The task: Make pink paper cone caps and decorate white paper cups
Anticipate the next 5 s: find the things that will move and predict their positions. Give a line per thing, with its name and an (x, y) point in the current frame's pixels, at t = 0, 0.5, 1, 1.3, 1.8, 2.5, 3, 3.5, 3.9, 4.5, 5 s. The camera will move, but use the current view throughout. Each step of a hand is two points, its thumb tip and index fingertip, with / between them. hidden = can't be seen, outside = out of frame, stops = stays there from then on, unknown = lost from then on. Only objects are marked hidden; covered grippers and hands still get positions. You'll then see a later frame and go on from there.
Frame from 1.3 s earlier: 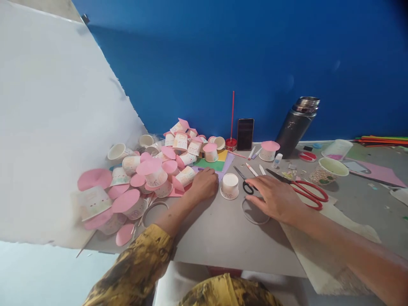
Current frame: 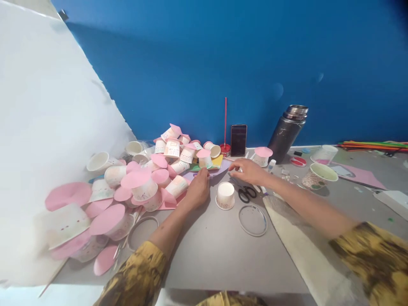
thin metal bangle: (252, 220) (252, 220) (252, 220) (252, 220) (252, 220) (252, 220) (252, 220) (258, 223) (295, 216) (291, 212) (291, 212)
lavender paper sheet: (220, 169) (214, 174) (245, 158) (279, 144) (298, 171) (358, 258) hidden (225, 242) (239, 224) (228, 217) (213, 208)
plain white paper cup: (225, 196) (225, 196) (225, 196) (225, 196) (227, 194) (232, 160) (231, 163) stops
left hand: (207, 177)/(211, 177) (219, 180)/(215, 170) (214, 183)/(211, 166) (206, 182)/(209, 162) (228, 196)/(225, 179) (234, 159)/(226, 146) (193, 200)/(207, 192) (206, 254)/(218, 248) (206, 227)/(222, 221) (245, 247)/(248, 215) (249, 232)/(254, 217)
right hand: (231, 173)/(229, 172) (226, 172)/(224, 176) (269, 143)/(266, 145) (324, 143)/(331, 149) unknown

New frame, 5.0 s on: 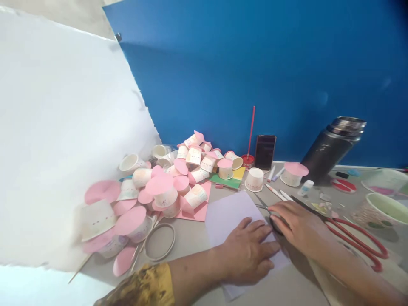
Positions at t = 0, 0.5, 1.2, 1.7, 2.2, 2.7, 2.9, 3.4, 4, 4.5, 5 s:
lavender paper sheet: (239, 234) (235, 229) (245, 241) (247, 256) (249, 261) (246, 268) (247, 273) (236, 243) (245, 256) (257, 255) (245, 257)
large pink paper sheet: (198, 210) (198, 210) (198, 210) (198, 210) (198, 210) (198, 210) (198, 210) (198, 210) (198, 210) (204, 204) (203, 194)
small black scissors: (272, 214) (276, 205) (276, 205) (276, 205) (276, 205) (267, 206) (265, 201) (277, 209) stops
left hand: (277, 267)/(283, 249) (276, 273)/(290, 270) (251, 237)/(243, 211) (253, 242)/(246, 225) (249, 214)/(248, 202) (242, 220)/(237, 209) (250, 228)/(245, 212) (243, 217)/(236, 199) (246, 219)/(248, 215) (194, 227)/(198, 227) (188, 213)/(189, 212)
right hand: (275, 215)/(268, 212) (258, 227)/(249, 223) (262, 224)/(257, 224) (255, 231)/(250, 216) (256, 231)/(249, 216) (261, 224)/(256, 219) (263, 220)/(260, 216) (256, 239)/(251, 234) (260, 229)/(258, 221) (272, 227)/(270, 224) (259, 226)/(263, 229)

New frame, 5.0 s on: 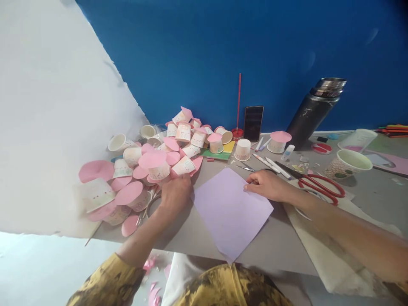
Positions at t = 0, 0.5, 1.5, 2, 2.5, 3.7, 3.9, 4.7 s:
lavender paper sheet: (232, 211) (204, 190) (195, 186) (201, 175) (205, 171) (210, 165) stops
large pink paper sheet: (194, 167) (192, 163) (193, 163) (194, 162) (195, 163) (195, 169) (195, 169) (196, 176)
left hand: (182, 184)/(184, 184) (181, 173)/(180, 177) (181, 171)/(180, 174) (181, 172)/(181, 175) (184, 175)/(185, 178) (189, 180)/(193, 177) (190, 177)/(192, 179) (188, 180)/(187, 179)
right hand: (245, 187)/(248, 189) (213, 170)/(214, 169) (197, 182)/(199, 168) (200, 169)/(205, 153) (216, 165)/(217, 164) (193, 179)/(194, 183) (191, 179)/(196, 182) (200, 186)/(201, 188)

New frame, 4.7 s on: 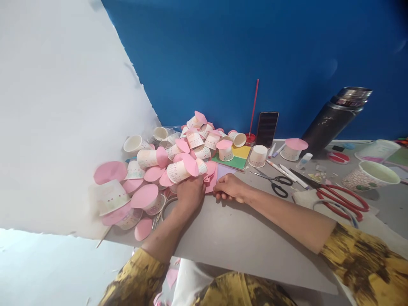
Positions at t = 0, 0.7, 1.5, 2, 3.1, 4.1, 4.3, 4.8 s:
thin metal bangle: (335, 215) (335, 215) (335, 215) (335, 215) (335, 215) (335, 215) (335, 215) (328, 199)
large pink paper sheet: (211, 180) (256, 229) (248, 248) (246, 241) (244, 226) stops
decorated cup with pink cap: (182, 168) (182, 168) (182, 168) (211, 194) hidden hidden hidden hidden
left hand: (201, 183)/(199, 183) (201, 180)/(199, 177) (257, 244)/(255, 213) (213, 201)/(208, 176) (267, 238)/(265, 206) (254, 205)/(260, 195) stops
right hand: (215, 191)/(216, 193) (322, 270)/(340, 284) (306, 254)/(320, 269) (255, 205)/(258, 210) (276, 180)/(273, 181) (259, 184)/(256, 186) (297, 166)/(296, 173) (323, 184)/(319, 188)

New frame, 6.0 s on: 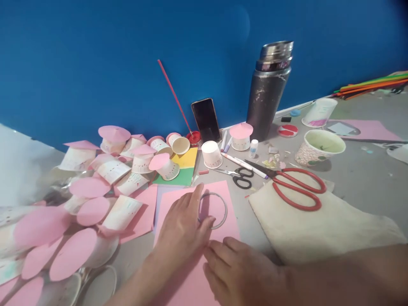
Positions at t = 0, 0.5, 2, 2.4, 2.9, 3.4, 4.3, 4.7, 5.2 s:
thin metal bangle: (212, 210) (212, 196) (216, 198) (216, 198) (215, 198) (215, 197) (214, 200) (210, 207) (209, 209)
left hand: (208, 215)/(205, 185) (215, 210)/(207, 184) (222, 212)/(210, 185) (223, 213)/(212, 194) (224, 214)/(211, 197) (212, 213)/(211, 194) (207, 207)/(212, 207) (208, 208)/(212, 208) (210, 208)/(210, 218)
right hand: (210, 275)/(209, 269) (212, 263)/(210, 265) (209, 273)/(208, 266) (210, 269)/(211, 269) (232, 217)/(230, 221) (231, 212)/(222, 215) (231, 213)/(230, 219) (253, 162)/(253, 168) (248, 161)/(253, 163)

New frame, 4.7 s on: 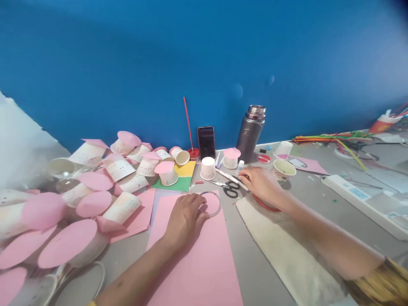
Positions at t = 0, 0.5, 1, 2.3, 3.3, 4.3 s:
slim white pen: (227, 176) (226, 175) (235, 183) (238, 207) (240, 191) (212, 202)
left hand: (203, 211)/(206, 210) (204, 210)/(203, 219) (206, 211)/(203, 220) (206, 211)/(203, 221) (206, 211)/(203, 222) (204, 211)/(204, 217)
right hand: (240, 176)/(239, 181) (236, 176)/(239, 178) (236, 180)/(237, 181) (240, 206)/(240, 209) (242, 189)/(243, 191) (223, 209)/(212, 201)

